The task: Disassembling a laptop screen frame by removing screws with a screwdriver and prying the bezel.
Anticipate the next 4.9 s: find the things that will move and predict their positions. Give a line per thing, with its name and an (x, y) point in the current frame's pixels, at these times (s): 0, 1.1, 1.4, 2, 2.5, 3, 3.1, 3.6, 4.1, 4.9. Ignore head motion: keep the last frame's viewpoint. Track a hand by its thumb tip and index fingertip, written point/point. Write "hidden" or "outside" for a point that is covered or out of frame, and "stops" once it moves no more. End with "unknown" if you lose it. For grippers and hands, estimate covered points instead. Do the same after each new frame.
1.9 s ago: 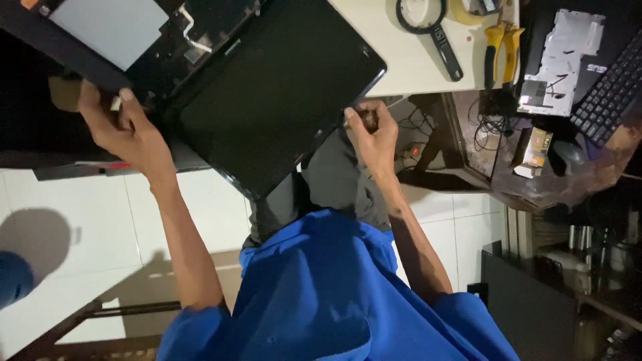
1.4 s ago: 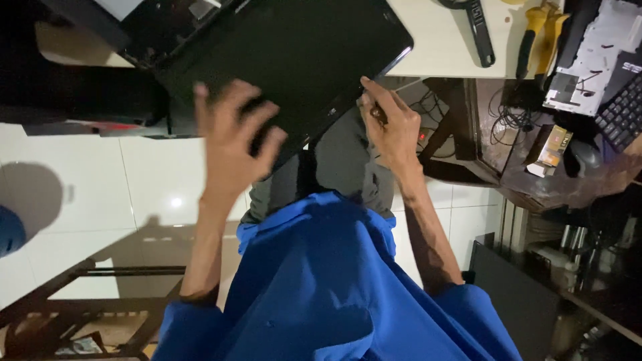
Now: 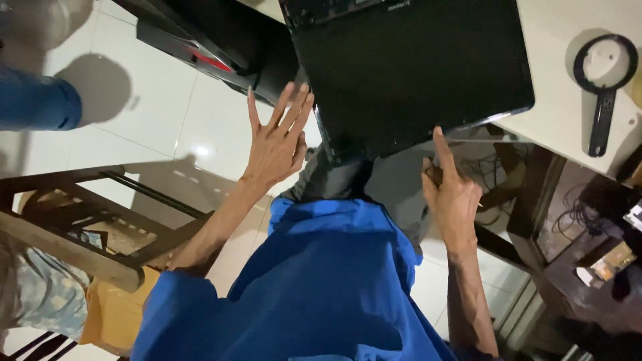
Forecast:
black laptop with keyboard removed: (391, 20) outside (404, 13) (451, 47) (419, 19) (419, 8) (411, 11) stops
screwdriver with amber handle: (441, 180) (463, 144) (512, 136) outside (527, 144) (484, 147) (480, 148) (528, 142) (516, 145) (511, 116)
left hand: (303, 128)/(318, 96) outside outside (279, 53)/(276, 34) outside (328, 9)/outside (472, 59)/(483, 30) (532, 162)/(553, 138) (541, 121)/(540, 121) (506, 98)/(504, 94)
right hand: (428, 166)/(433, 135) (448, 125)/(458, 158) (498, 117)/(504, 147) outside/(639, 106) (513, 120)/(509, 146) (471, 129)/(468, 153) (468, 130)/(457, 150) (529, 157)/(522, 141) (505, 164)/(501, 148) (549, 159)/(552, 149)

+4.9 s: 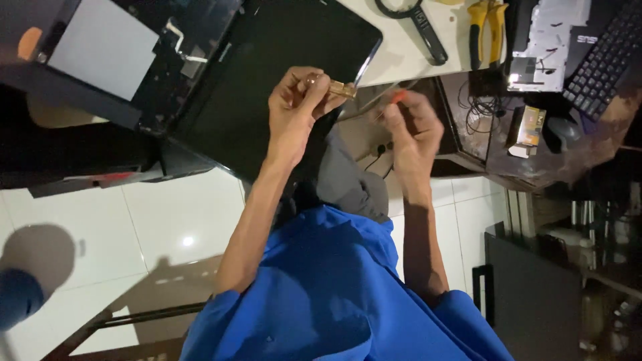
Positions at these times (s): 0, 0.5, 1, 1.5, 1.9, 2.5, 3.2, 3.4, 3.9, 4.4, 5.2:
screwdriver with amber handle: (339, 88) (358, 94) (369, 106) (412, 93) (410, 71) (404, 67) (405, 64) (405, 65) (404, 64) (400, 70) (387, 95)
left hand: (326, 78)/(324, 75) (329, 87)/(331, 82) (354, 104)/(352, 95) (372, 91)/(365, 86) (370, 67)/(361, 49) (376, 56)/(363, 40) (380, 52)/(376, 21) (380, 49)/(378, 20) (377, 49)/(381, 17) (377, 54)/(381, 17) (358, 81)/(353, 61)
right hand: (388, 103)/(386, 94) (383, 93)/(399, 85) (393, 101)/(376, 97) (431, 79)/(404, 73) (407, 72)/(403, 54) (405, 68)/(398, 52) (406, 64)/(397, 50) (406, 62)/(398, 50) (405, 67)/(396, 53) (402, 73)/(393, 57) (390, 100)/(380, 80)

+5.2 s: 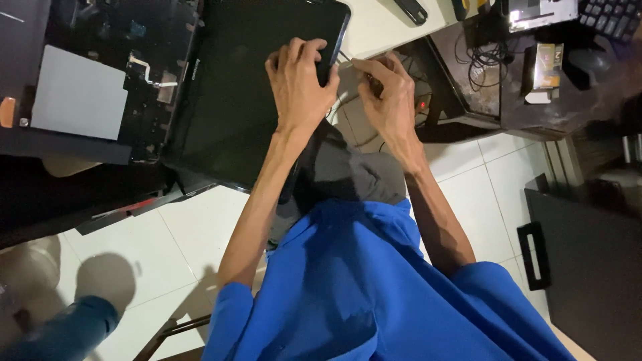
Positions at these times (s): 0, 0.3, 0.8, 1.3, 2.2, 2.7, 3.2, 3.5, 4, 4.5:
screwdriver with amber handle: (364, 75) (365, 80) (366, 84) (363, 90) (367, 85) (366, 83) (364, 80) (366, 73) (370, 78) (374, 75)
left hand: (334, 67)/(323, 47) (330, 68)/(323, 48) (333, 70)/(324, 47) (335, 66)/(323, 41) (334, 67)/(325, 50) (336, 65)/(325, 48) (339, 62)/(325, 45) (337, 61)/(325, 47) (328, 52)/(327, 41) (327, 49)/(329, 41)
right hand: (369, 80)/(353, 61) (368, 89)/(353, 67) (363, 85)/(350, 73) (359, 90)/(352, 74) (362, 84)/(350, 74) (361, 79)/(357, 78) (360, 76)/(356, 75) (363, 72)/(358, 75) (361, 75)/(357, 70) (362, 73)/(360, 68)

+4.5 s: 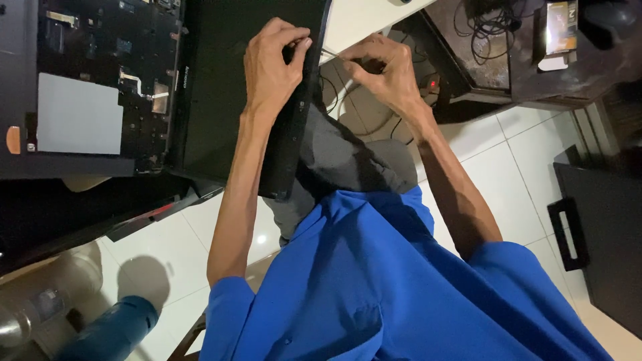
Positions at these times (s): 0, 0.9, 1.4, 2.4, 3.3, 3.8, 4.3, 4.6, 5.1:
screwdriver with amber handle: (359, 62) (356, 70) (357, 78) (347, 97) (344, 100) (350, 91) (347, 93) (342, 105) (345, 107)
left hand: (308, 41)/(309, 32) (325, 41)/(302, 33) (323, 38)/(304, 12) (322, 42)/(305, 36) (330, 52)/(302, 37) (323, 57)/(303, 48) (322, 56)/(303, 55) (321, 56)/(299, 54) (325, 56)/(300, 41)
right hand: (346, 62)/(344, 57) (354, 70)/(341, 63) (343, 75)/(337, 68) (337, 93)/(328, 82) (335, 94)/(323, 85) (338, 89)/(324, 82) (342, 86)/(323, 84) (333, 97)/(317, 89) (342, 100)/(318, 95)

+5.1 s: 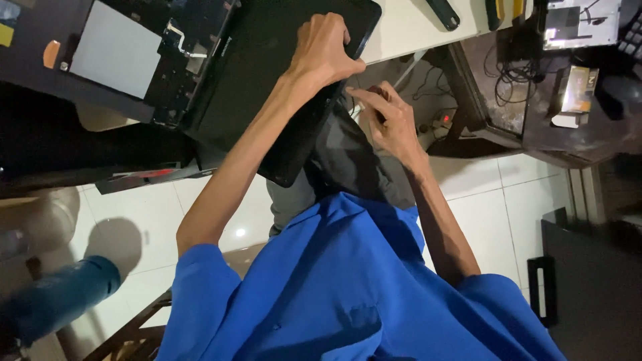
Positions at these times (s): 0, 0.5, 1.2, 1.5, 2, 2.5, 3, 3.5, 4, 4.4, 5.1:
black laptop with keyboard removed: (216, 52) (215, 55) (217, 58) (218, 55) (212, 46) (202, 48) (206, 29) (209, 4) (242, 31) (248, 53) (249, 55)
screwdriver with amber handle: (372, 108) (370, 107) (358, 122) (362, 117) (367, 122) (377, 4) (382, 17) (382, 58) (375, 76) (363, 120) (351, 122)
left hand: (361, 59)/(342, 40) (361, 61)/(339, 49) (359, 59)/(343, 41) (355, 73)/(338, 53) (340, 95)/(332, 68) (180, 136)/(129, 139) (149, 81)/(118, 78) (133, 16)/(104, 4) unknown
right hand: (370, 102)/(351, 90) (377, 105)/(351, 92) (348, 111)/(339, 102) (354, 111)/(342, 105) (354, 119)/(358, 121) (354, 8)/outside (358, 18)/(371, 16) (356, 60)/(370, 53) (359, 79)/(363, 64) (367, 124)/(353, 104) (354, 126)/(339, 108)

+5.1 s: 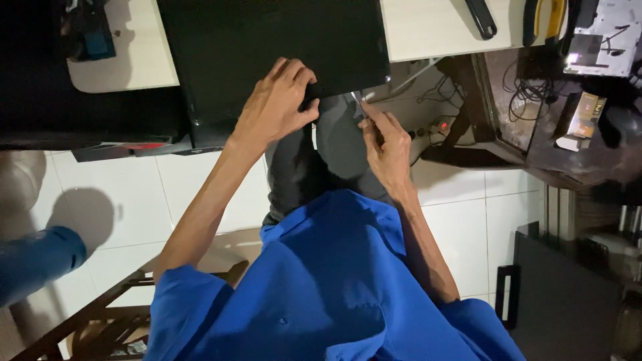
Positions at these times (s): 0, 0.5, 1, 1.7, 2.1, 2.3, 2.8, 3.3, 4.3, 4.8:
black laptop with keyboard removed: (273, 35) (274, 30) (271, 29) (272, 29) (269, 31) (270, 32) (269, 29) (268, 31) (259, 63) (254, 77)
screwdriver with amber handle: (370, 120) (379, 119) (378, 119) (383, 112) (383, 114) (385, 116) (383, 116) (393, 106) (408, 159) (404, 165)
left hand: (316, 101)/(309, 83) (316, 102)/(311, 81) (319, 103)/(310, 82) (356, 90)/(347, 74) (359, 89)/(349, 71) (360, 89)/(347, 68) (367, 88)/(358, 66) (365, 88)/(358, 63) unknown
right hand: (372, 125)/(361, 105) (378, 121)/(371, 104) (375, 122)/(373, 105) (384, 112)/(377, 112) (386, 122)/(377, 92) (386, 120)/(380, 92) (383, 120)/(380, 92) (398, 109)/(381, 88) (407, 163)/(393, 143) (403, 171)/(389, 151)

